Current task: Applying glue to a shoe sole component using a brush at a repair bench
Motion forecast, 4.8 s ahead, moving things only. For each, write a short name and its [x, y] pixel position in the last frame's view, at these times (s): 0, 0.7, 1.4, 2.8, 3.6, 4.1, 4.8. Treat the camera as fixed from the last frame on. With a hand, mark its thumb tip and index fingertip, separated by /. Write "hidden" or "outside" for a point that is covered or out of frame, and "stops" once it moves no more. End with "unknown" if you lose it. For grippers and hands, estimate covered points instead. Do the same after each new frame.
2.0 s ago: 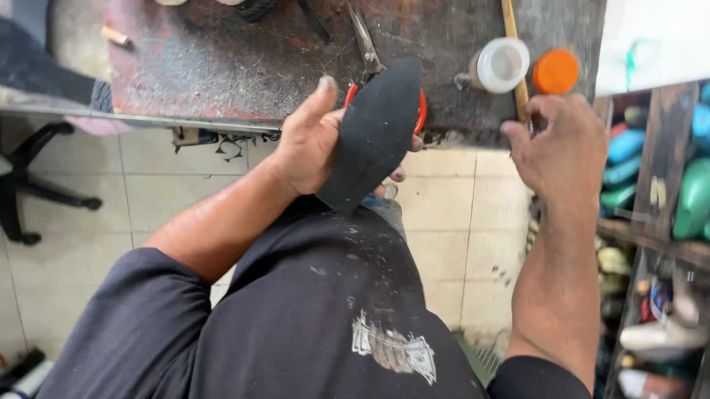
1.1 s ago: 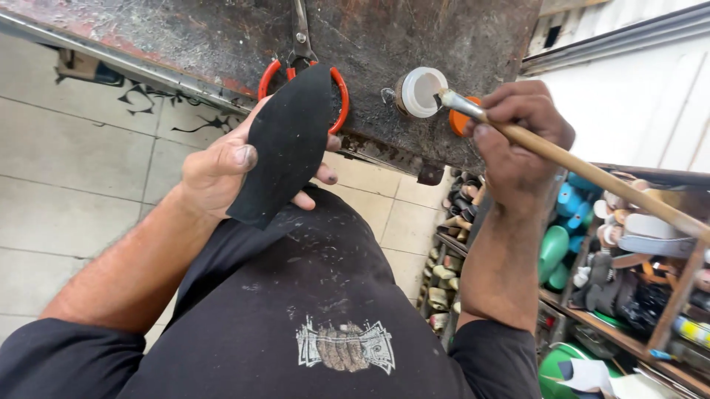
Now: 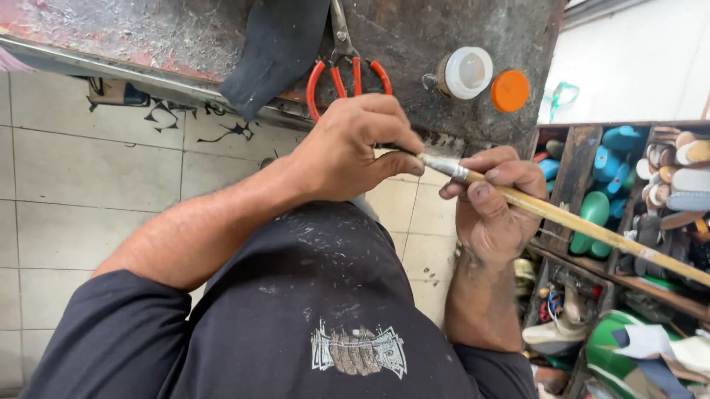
black rubber sole piece: [277, 47] [277, 47] [306, 2] [361, 192] [381, 198] [392, 221] [441, 261]
long wooden-handled glue brush: [566, 219] [661, 177] [664, 169] [631, 42] [613, 59] [657, 73] [601, 194]
left hand: [425, 165]/[422, 149] [311, 207]/[312, 213] [296, 33]/[276, 17] [332, 221]/[352, 128] [361, 230]/[374, 135] [379, 250]/[377, 160] [443, 301]/[427, 194]
right hand: [480, 185]/[494, 176] [604, 164]/[613, 155] [601, 168]/[619, 158] [500, 58]/[510, 56] [569, 23]/[544, 38] [587, 88]/[590, 87] [499, 208]/[521, 196]

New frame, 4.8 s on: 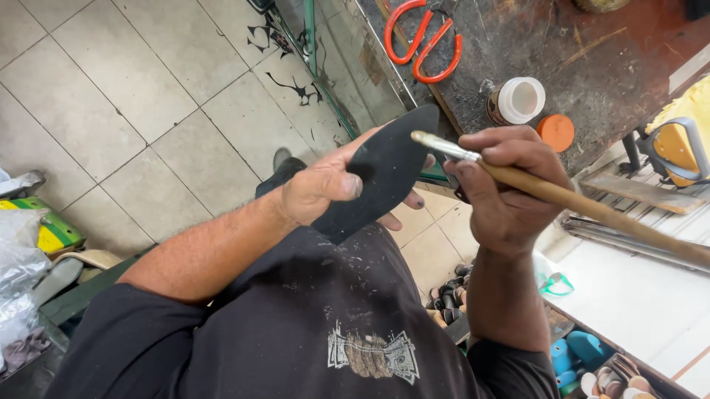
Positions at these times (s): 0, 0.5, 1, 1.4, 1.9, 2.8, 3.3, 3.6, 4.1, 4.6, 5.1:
black rubber sole piece: [383, 172] [303, 162] [193, 130] [214, 153] [295, 188] [291, 175] [281, 172] [285, 186] [281, 197] [275, 189] [280, 167]
long wooden-handled glue brush: [560, 196] [506, 175] [367, 126] [407, 134] [461, 173] [487, 200] [477, 140] [474, 106] [432, 182] [465, 197] [701, 111]
left hand: [358, 191]/[414, 133] [255, 191]/[357, 118] [112, 167]/[253, 84] [132, 192]/[263, 100] [233, 234]/[341, 125] [243, 254]/[302, 100] [235, 264]/[293, 106] [232, 277]/[301, 121] [218, 263]/[308, 126] [201, 261]/[300, 119] [250, 208]/[296, 132]
right hand: [465, 164]/[492, 158] [408, 131]/[435, 141] [291, 94]/[304, 98] [330, 91]/[343, 95] [362, 145]/[384, 144] [380, 177]/[385, 186] [380, 123]/[405, 128] [387, 95]/[412, 98] [320, 166]/[337, 172] [378, 177]/[385, 194] [599, 102]/[613, 96]

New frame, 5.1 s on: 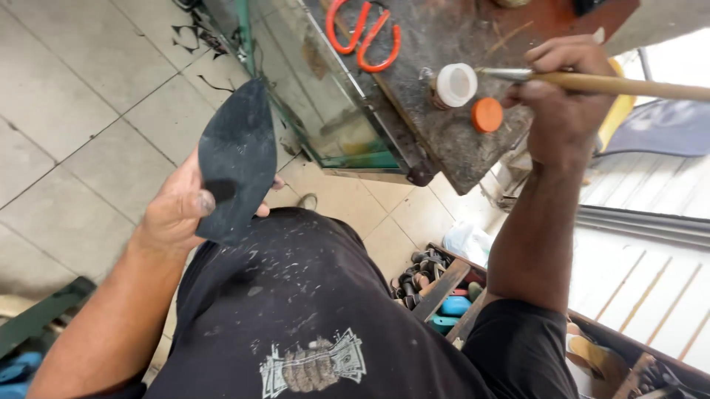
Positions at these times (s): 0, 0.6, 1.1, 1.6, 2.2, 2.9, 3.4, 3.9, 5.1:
black rubber sole piece: [237, 161] [277, 161] [285, 133] [298, 138] [282, 155] [283, 167] [260, 147] [255, 147] [243, 160]
long wooden-handled glue brush: [599, 84] [601, 79] [562, 101] [453, 127] [438, 126] [413, 117] [426, 163] [440, 146] [443, 136]
left hand: [211, 204]/[250, 125] [261, 220]/[286, 151] [262, 189]/[287, 119] [266, 216]/[314, 101] [212, 222]/[298, 98] [181, 180]/[305, 114] [154, 200]/[280, 109] [137, 230]/[266, 105] [150, 281]/[256, 136]
right hand: [523, 82]/[534, 76] [509, 76]/[520, 70] [559, 77]/[547, 80] [355, 116]/[378, 104] [341, 108]/[364, 105] [317, 120]/[344, 118] [328, 161]/[338, 163] [343, 128]/[352, 141] [355, 128]/[365, 132]

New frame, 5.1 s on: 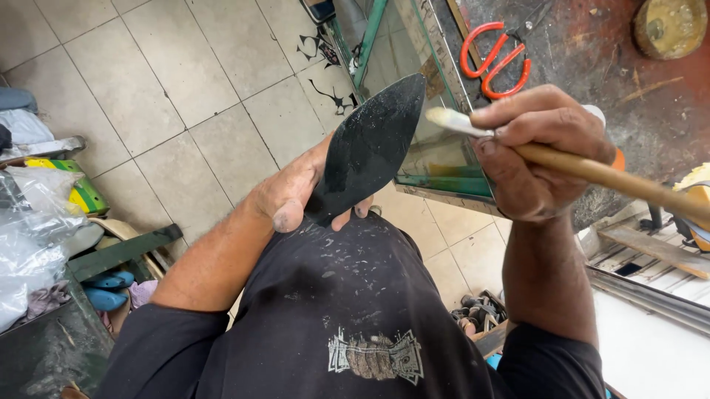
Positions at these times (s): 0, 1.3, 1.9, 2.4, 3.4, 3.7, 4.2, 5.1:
black rubber sole piece: [369, 147] [372, 154] [357, 143] [393, 152] [427, 167] [392, 151] [317, 162] [402, 207]
long wooden-handled glue brush: [571, 165] [526, 145] outside outside [596, 198] [575, 212] [524, 217] [680, 232]
left hand: [279, 224]/[378, 131] [300, 211]/[384, 116] [318, 197]/[360, 127] [366, 206]/[390, 139] [391, 234]/[426, 137] [339, 227]/[393, 117] [226, 248]/[335, 148] [333, 245]/[414, 185]
right hand: [478, 140]/[488, 146] [423, 121]/[440, 132] [626, 134]/[635, 125] [656, 138]/[680, 131] [491, 178]/[502, 183] [463, 183]/[473, 192] [425, 171]/[428, 191] [604, 172]/[632, 181]

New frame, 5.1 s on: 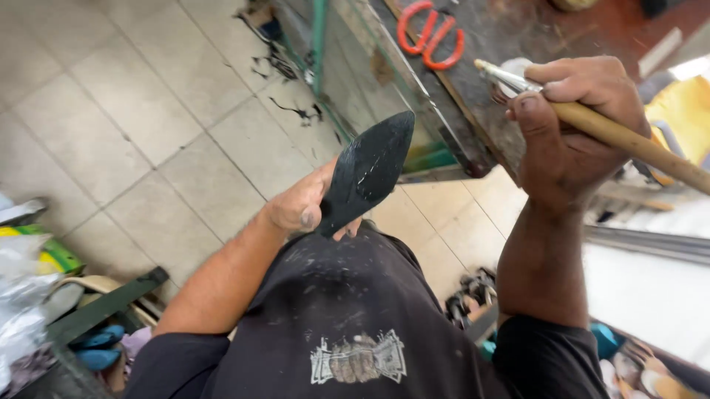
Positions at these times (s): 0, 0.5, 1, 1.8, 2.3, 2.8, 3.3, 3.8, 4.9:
black rubber sole piece: [368, 173] [481, 174] [483, 174] [480, 171] [475, 172] [476, 171] [476, 168] [470, 170] [464, 139]
long wooden-handled glue brush: [599, 126] [652, 236] [645, 194] [618, 233] [602, 265] [600, 280] [596, 297] [612, 276] [425, 131]
left hand: [309, 218]/[377, 154] [453, 183]/[485, 173] [455, 175]/[481, 177] [455, 164]/[483, 168] [443, 154]/[476, 165] [443, 151]/[477, 161] [444, 147]/[482, 160] [442, 152]/[469, 158] [425, 109]/[460, 115]
right hand: [528, 91]/[553, 94] [568, 183]/[590, 191] [545, 152]/[560, 155] [513, 199]/[521, 207] [497, 206]/[502, 215] [499, 207]/[505, 218] [498, 212]/[503, 224] [526, 201]/[537, 208] [465, 172]/[470, 118]

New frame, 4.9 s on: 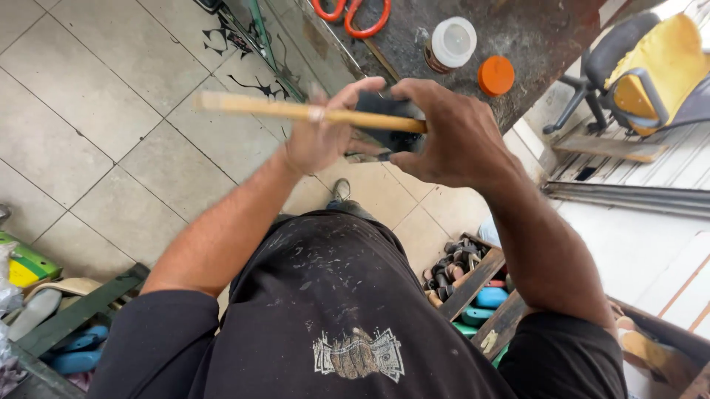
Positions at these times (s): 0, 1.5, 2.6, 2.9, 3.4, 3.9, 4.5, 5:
black rubber sole piece: [388, 122] [275, 144] [244, 193] [212, 214] [183, 224] [219, 207] [252, 195] [266, 185]
long wooden-handled glue brush: [344, 116] [593, 27] [386, 170] [336, 135] [276, 209] [302, 149] [387, 110] [412, 152]
left hand: [336, 92]/[386, 93] [227, 146]/[285, 110] [174, 208]/[284, 127] [121, 221]/[258, 146] [84, 184]/[227, 162] [126, 175]/[260, 143] [165, 190]/[294, 132] [169, 166]/[298, 128]
right hand: [394, 159]/[392, 97] [529, 29]/[539, 28] [298, 146]/[301, 150] [261, 117]/[271, 116] [201, 191]/[201, 200] [229, 148]/[233, 150] [312, 101]/[320, 97] [331, 156]/[335, 164]

